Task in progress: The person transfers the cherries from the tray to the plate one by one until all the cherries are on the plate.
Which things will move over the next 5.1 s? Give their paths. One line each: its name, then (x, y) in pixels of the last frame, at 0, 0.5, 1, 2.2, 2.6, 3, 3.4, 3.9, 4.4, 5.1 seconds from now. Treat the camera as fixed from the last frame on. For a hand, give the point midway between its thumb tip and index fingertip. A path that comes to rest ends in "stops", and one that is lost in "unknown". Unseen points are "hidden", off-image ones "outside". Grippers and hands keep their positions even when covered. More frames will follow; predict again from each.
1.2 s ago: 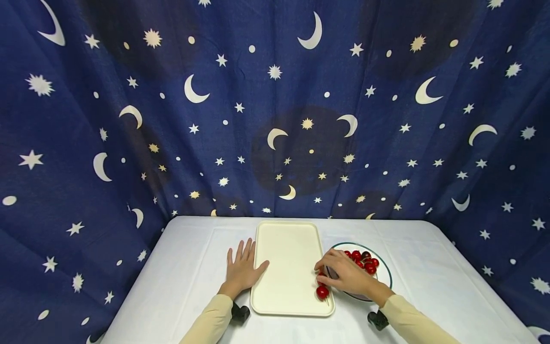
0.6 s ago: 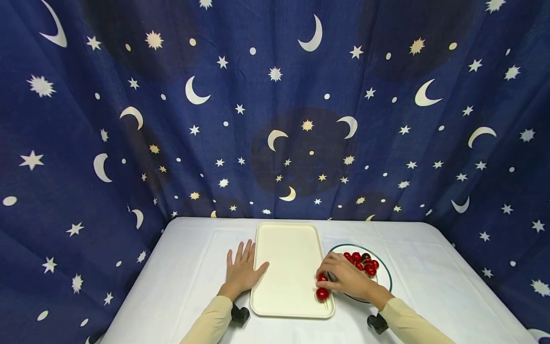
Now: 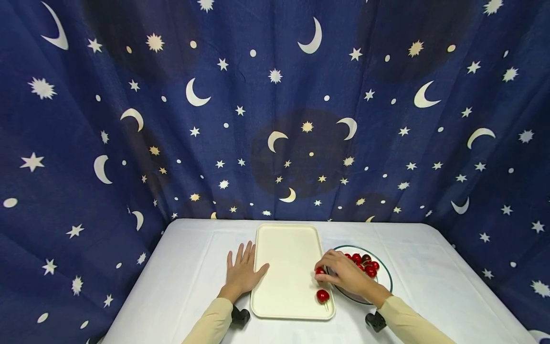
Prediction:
red cherry: (320, 272) (328, 261) (339, 256) hidden hidden (340, 258) (340, 258) hidden hidden hidden
red cherry: (322, 296) (322, 296) (322, 296) (322, 296) (322, 296) (322, 296) (322, 294) (323, 280) (328, 261) (341, 255)
right hand: (325, 275) (333, 263) (344, 257) (336, 259) (327, 273) (324, 289) (324, 296) (326, 284) (332, 263) (345, 254)

